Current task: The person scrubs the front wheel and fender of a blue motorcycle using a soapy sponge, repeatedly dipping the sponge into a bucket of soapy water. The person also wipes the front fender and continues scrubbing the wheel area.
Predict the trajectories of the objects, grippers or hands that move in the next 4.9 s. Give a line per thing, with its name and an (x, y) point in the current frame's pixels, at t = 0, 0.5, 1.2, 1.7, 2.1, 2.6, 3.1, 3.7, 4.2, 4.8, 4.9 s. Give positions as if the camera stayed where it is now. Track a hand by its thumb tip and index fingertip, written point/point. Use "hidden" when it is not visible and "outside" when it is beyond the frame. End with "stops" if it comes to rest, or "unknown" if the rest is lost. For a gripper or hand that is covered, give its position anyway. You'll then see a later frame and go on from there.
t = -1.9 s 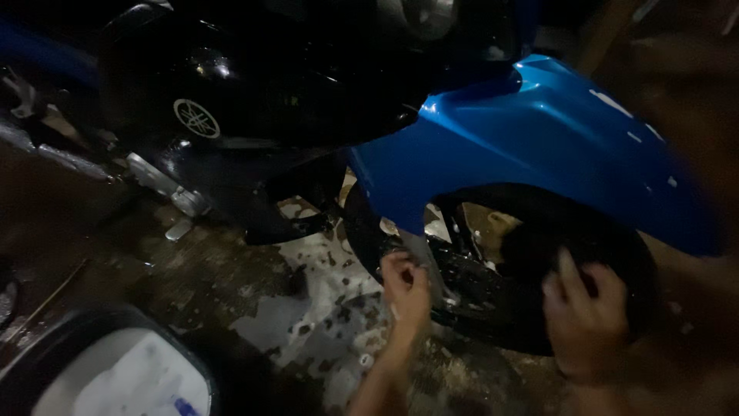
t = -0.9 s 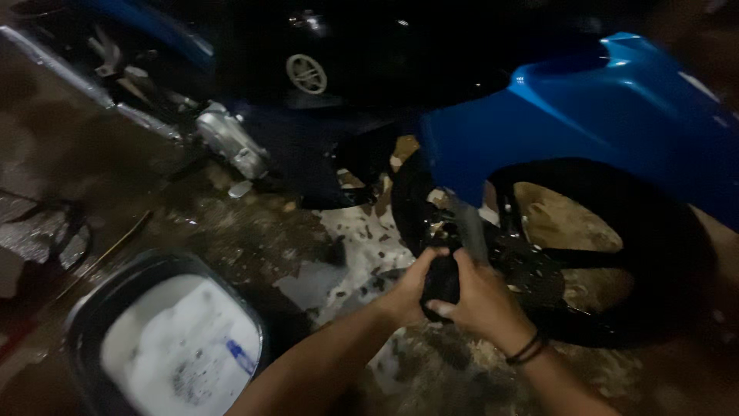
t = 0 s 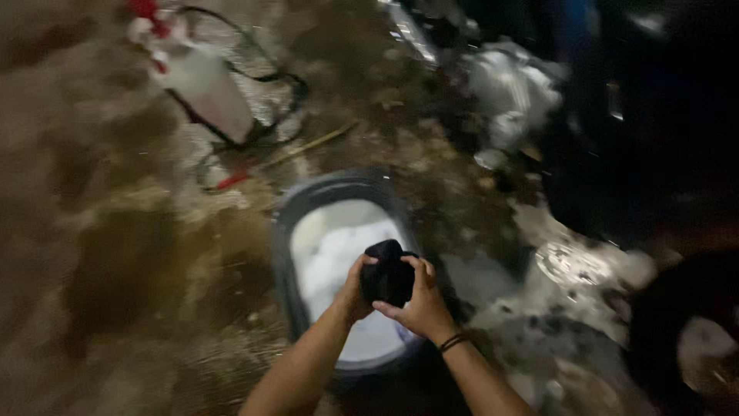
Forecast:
black sponge: (388, 275) (377, 293) (429, 292) outside hidden hidden hidden hidden outside outside outside
left hand: (372, 260)/(395, 265) (367, 285)/(358, 280) (412, 267)/(418, 271) outside outside unknown
right hand: (378, 306)/(405, 258) (381, 315)/(372, 284) (424, 298)/(438, 278) outside unknown

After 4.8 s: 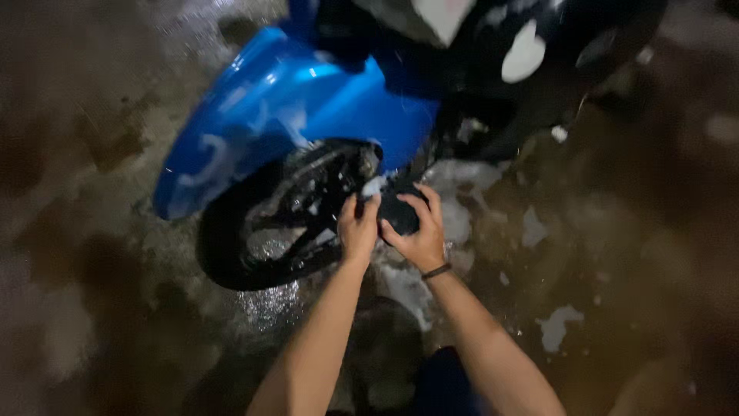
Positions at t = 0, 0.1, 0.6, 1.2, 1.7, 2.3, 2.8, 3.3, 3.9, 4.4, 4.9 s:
black sponge: (398, 210) (399, 216) (382, 205) (403, 183) (433, 152) (386, 202) (377, 184) (378, 202) (370, 194) (377, 211) (440, 174)
left hand: (375, 198)/(367, 194) (378, 200)/(364, 194) (381, 215)/(355, 192) (359, 205)/(356, 202) (359, 206)/(356, 194) (363, 199)/(358, 196) (361, 168)/(348, 154) (380, 200)/(362, 174) (368, 186)/(378, 175) (365, 203)/(351, 189) (379, 209)/(382, 192)
right hand: (384, 223)/(403, 197) (385, 224)/(402, 202) (386, 208)/(403, 191) (384, 191)/(415, 169) (420, 174)/(437, 159) (383, 204)/(405, 180) (360, 210)/(404, 168) (367, 224)/(394, 196) (353, 220)/(371, 205) (372, 235)/(401, 200) (425, 188)/(452, 162)

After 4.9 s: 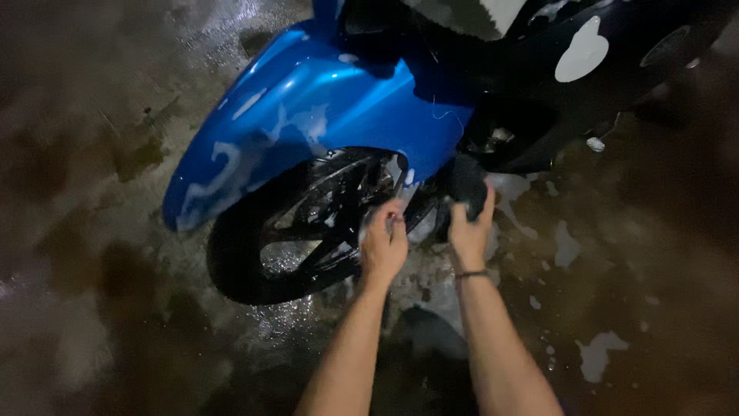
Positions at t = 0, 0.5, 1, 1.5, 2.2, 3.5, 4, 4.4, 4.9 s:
black sponge: (464, 187) (420, 226) (378, 220) (366, 240) (385, 248) (380, 269) (378, 274) (370, 254) (391, 187)
left hand: (400, 219)/(405, 203) (381, 231)/(382, 198) (352, 214)/(358, 208) (354, 238)/(359, 238) (366, 246)/(367, 238) (367, 258)/(379, 260) (369, 271)/(387, 268) (355, 267)/(367, 258) (380, 251)/(387, 244)
right hand: (448, 201)/(477, 176) (416, 228)/(426, 202) (385, 252)/(393, 212) (366, 251)/(370, 228) (383, 245)/(397, 240) (379, 287)/(379, 255) (373, 298)/(375, 267) (374, 268)/(371, 239) (385, 182)/(399, 167)

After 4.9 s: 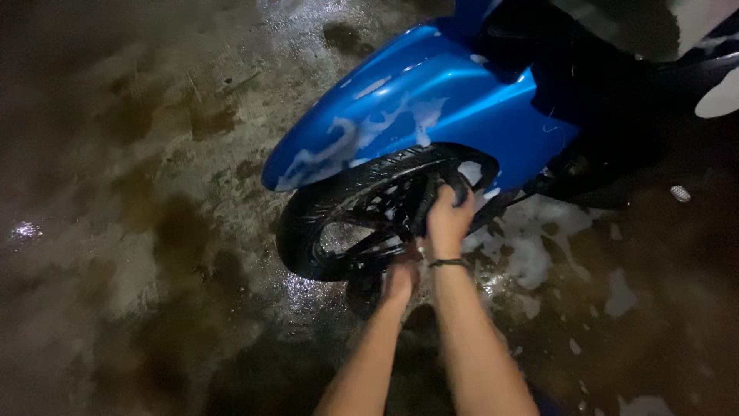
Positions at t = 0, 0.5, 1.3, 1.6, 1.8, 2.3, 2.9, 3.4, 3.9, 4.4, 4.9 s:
black sponge: (443, 194) (437, 195) (400, 211) (433, 244) (431, 281) (371, 258) (297, 197) (323, 89) (369, 49) (388, 49) (418, 71)
left hand: (413, 253)/(420, 248) (433, 286)/(444, 284) (419, 255)/(433, 253) (397, 275)/(416, 275) (374, 284)/(401, 281) (341, 293)/(322, 259) (177, 155)/(220, 131) outside/(275, 28) outside outside/(363, 10) (415, 40)/(405, 44)
right hand: (440, 189)/(454, 177) (430, 192)/(428, 191) (388, 220)/(407, 188) (418, 244)/(449, 219) (409, 297)/(453, 251) (325, 358)/(435, 279) (196, 263)/(302, 196) (243, 77)/(325, 35) (327, 28)/(386, 18) (358, 26)/(401, 16) (408, 46)/(433, 48)

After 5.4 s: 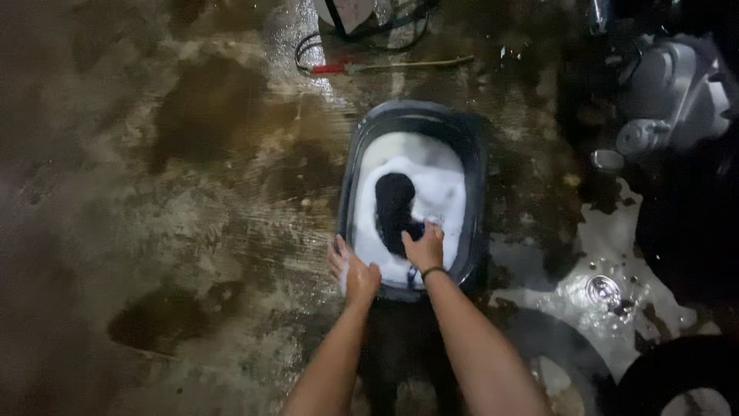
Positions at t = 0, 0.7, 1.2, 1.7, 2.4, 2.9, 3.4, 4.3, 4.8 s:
black sponge: (396, 211) (396, 252) stops
dark gray plastic basin: (412, 200) (416, 224) (410, 252) (402, 282) (363, 389) outside outside outside outside
left hand: (371, 264)/(338, 238) (355, 247)/(344, 242) (346, 287)/(330, 280) (330, 336)/(309, 325) outside outside outside outside outside
right hand: (404, 231)/(428, 219) (471, 249)/(492, 247) (474, 283)/(485, 281) (479, 316)/(491, 311) (467, 413)/(487, 393) outside outside outside outside

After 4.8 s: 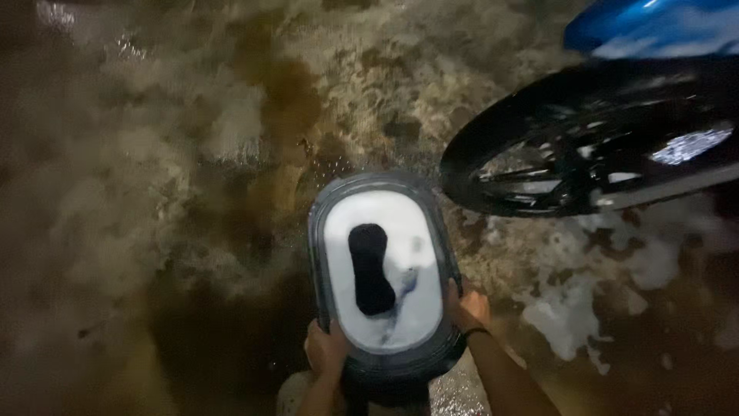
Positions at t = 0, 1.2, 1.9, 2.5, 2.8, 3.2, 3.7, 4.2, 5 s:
black sponge: (371, 269) (374, 254) (342, 253) (603, 225) (612, 204) (593, 211) (585, 219) (562, 220) (540, 225)
dark gray plastic basin: (385, 275) (347, 267) stops
left hand: (332, 316)/(323, 320) (350, 229)/(360, 224) (324, 237)/(336, 239) (523, 217)/(506, 178) (536, 259)/(536, 224) (541, 232)/(549, 198) (513, 212)/(518, 178) (536, 188)/(531, 176) (544, 209)/(526, 181)
right hand: (448, 275)/(459, 287) (384, 250)/(376, 229) (351, 239)/(356, 228) (581, 238)/(643, 215) (553, 225)/(611, 213) (559, 232)/(577, 218) (564, 223)/(593, 200) (585, 221)/(589, 210) (531, 222)/(537, 216)

